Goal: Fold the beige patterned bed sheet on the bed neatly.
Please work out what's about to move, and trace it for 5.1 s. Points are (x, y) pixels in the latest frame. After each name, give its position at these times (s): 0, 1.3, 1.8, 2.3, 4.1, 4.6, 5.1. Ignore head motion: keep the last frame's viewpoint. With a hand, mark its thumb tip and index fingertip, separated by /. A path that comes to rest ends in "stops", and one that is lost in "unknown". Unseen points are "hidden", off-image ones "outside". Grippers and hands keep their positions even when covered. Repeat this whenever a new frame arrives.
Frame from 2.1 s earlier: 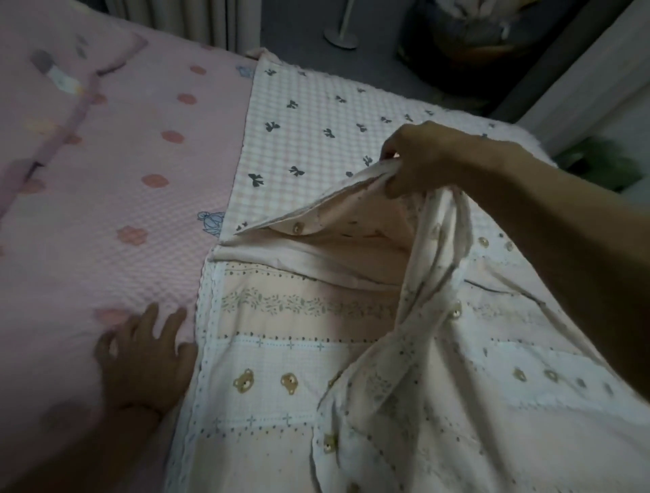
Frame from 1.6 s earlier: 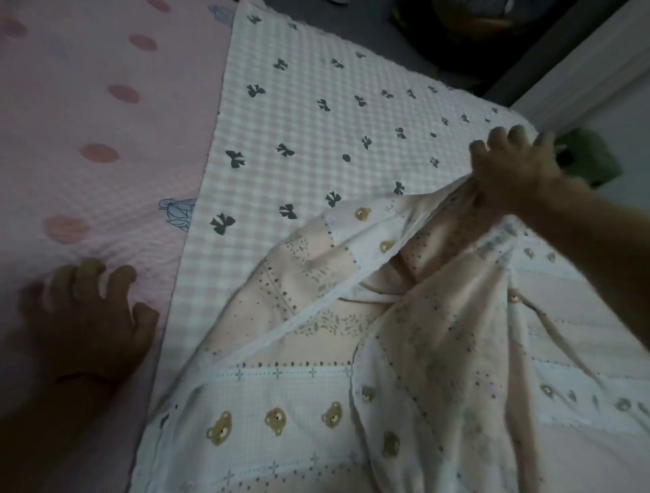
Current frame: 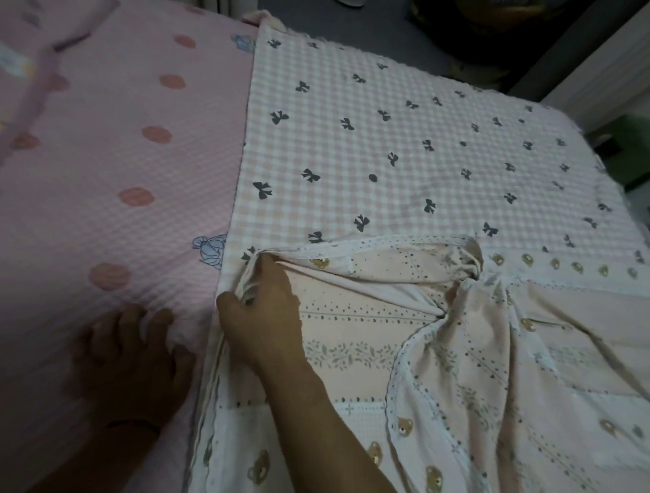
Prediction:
beige patterned bed sheet: (447, 371) (445, 414) (466, 424) (486, 433) outside outside outside
right hand: (222, 294)/(254, 265) (266, 370)/(304, 320) unknown

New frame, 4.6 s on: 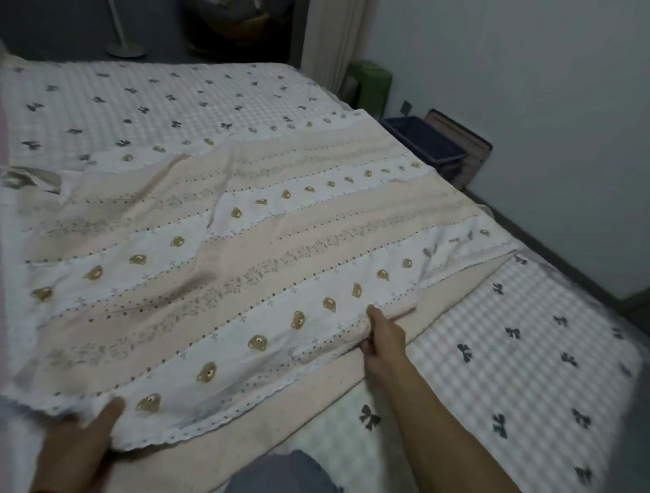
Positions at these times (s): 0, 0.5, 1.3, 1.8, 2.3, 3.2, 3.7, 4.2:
beige patterned bed sheet: (269, 249) (268, 256) (259, 258) (282, 246) (275, 247) (174, 219) (181, 214) (187, 209)
right hand: (362, 310)/(362, 316) (377, 328)/(379, 335) (422, 303)/(406, 308) (441, 293)/(444, 301) (393, 318)/(424, 309) (197, 192)/(204, 191) unknown

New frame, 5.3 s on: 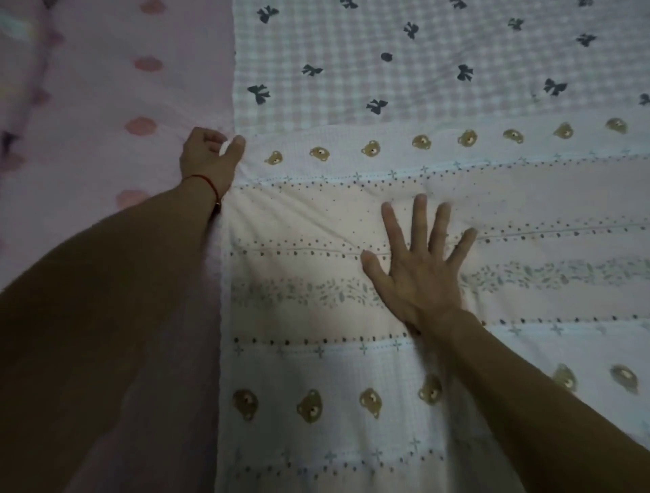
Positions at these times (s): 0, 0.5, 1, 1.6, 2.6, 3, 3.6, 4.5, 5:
beige patterned bed sheet: (477, 325) (489, 426) outside outside outside outside outside outside outside
left hand: (242, 133)/(225, 141) (241, 326)/(201, 289) outside outside outside outside outside outside outside
right hand: (369, 254)/(396, 208) (348, 359)/(377, 302) outside outside outside outside outside outside outside

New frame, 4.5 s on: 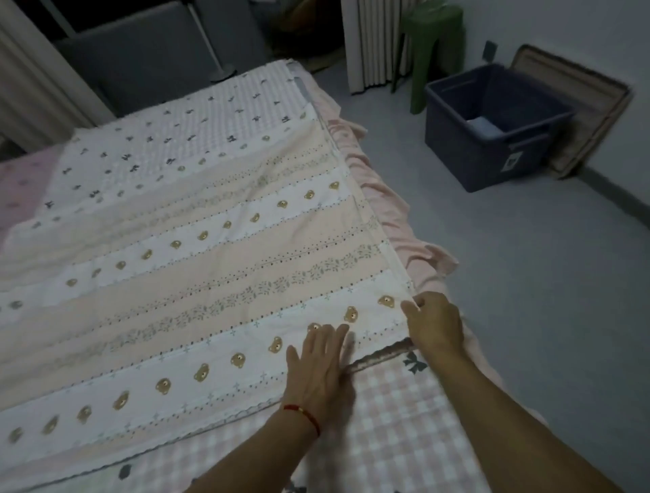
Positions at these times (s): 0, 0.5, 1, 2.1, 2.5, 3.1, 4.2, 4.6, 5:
beige patterned bed sheet: (208, 280) (201, 280) (208, 273) (210, 296) (217, 294) (214, 283) (221, 282) (212, 286) (190, 287)
left hand: (345, 370)/(344, 322) (382, 379)/(379, 338) (356, 274)/(348, 254) (362, 250)/(346, 232) (360, 247)/(344, 234) (376, 207)/(353, 220) (357, 175)/(349, 178) (363, 175)/(353, 181) (291, 132)/(301, 145)
right hand: (403, 305)/(408, 313) (415, 314)/(426, 309) (370, 294)/(370, 268) (328, 213)/(308, 191) (323, 214)/(308, 196) (305, 114)/(309, 113) (310, 113)/(312, 114) (307, 121)/(308, 119) (310, 129)/(302, 126)

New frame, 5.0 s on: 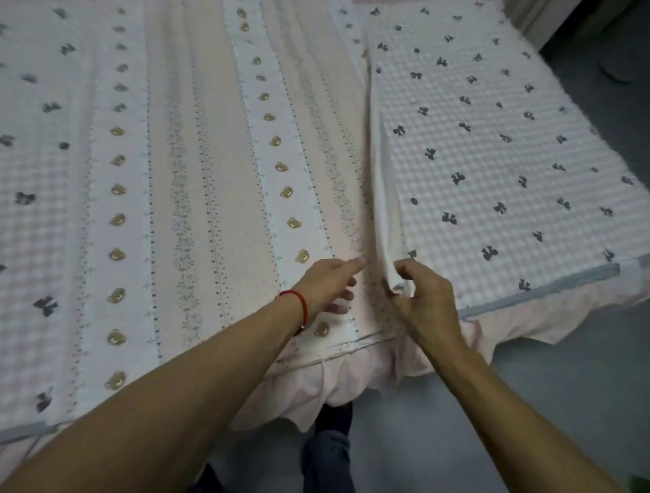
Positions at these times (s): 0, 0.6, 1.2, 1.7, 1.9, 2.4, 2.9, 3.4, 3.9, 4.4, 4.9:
beige patterned bed sheet: (244, 163) (218, 185) (217, 194) (210, 197) (203, 188) (187, 169) (167, 153) stops
left hand: (364, 259)/(361, 275) (100, 330)/(90, 340) (72, 354)/(80, 357) (74, 376)/(74, 388) (85, 383)/(86, 394) outside unknown
right hand: (391, 289)/(389, 277) (98, 374)/(93, 380) (213, 363)/(192, 347) (193, 392)/(200, 376) (201, 363)/(208, 342) (205, 432)/(211, 373) outside unknown

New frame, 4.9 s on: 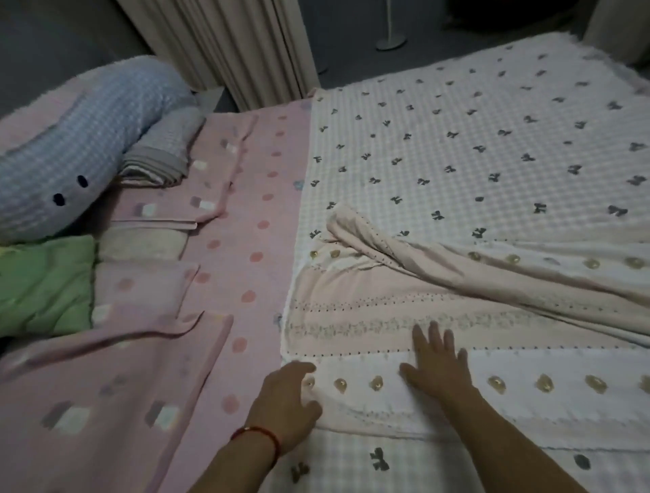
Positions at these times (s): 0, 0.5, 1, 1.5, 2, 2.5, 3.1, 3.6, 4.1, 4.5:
beige patterned bed sheet: (472, 320) (472, 320) (452, 313) (482, 321) (467, 317) (474, 312) (467, 329) (456, 329) (547, 312) (566, 311)
left hand: (314, 399)/(312, 359) (319, 284)/(310, 264) (318, 289)/(312, 267) (292, 301)/(290, 284) (309, 328)/(319, 336) (301, 329)/(308, 316) (299, 352)/(299, 345) (291, 374)/(278, 333) (510, 374)/(536, 361) (505, 379)/(530, 364)
right hand: (401, 363)/(421, 326) (401, 370)/(426, 333) (363, 242)/(363, 234) (339, 361)/(346, 330) (321, 327)/(330, 329) (357, 345)/(378, 347) (347, 389)/(362, 400) (366, 397)/(379, 411) (571, 414)/(570, 416) outside

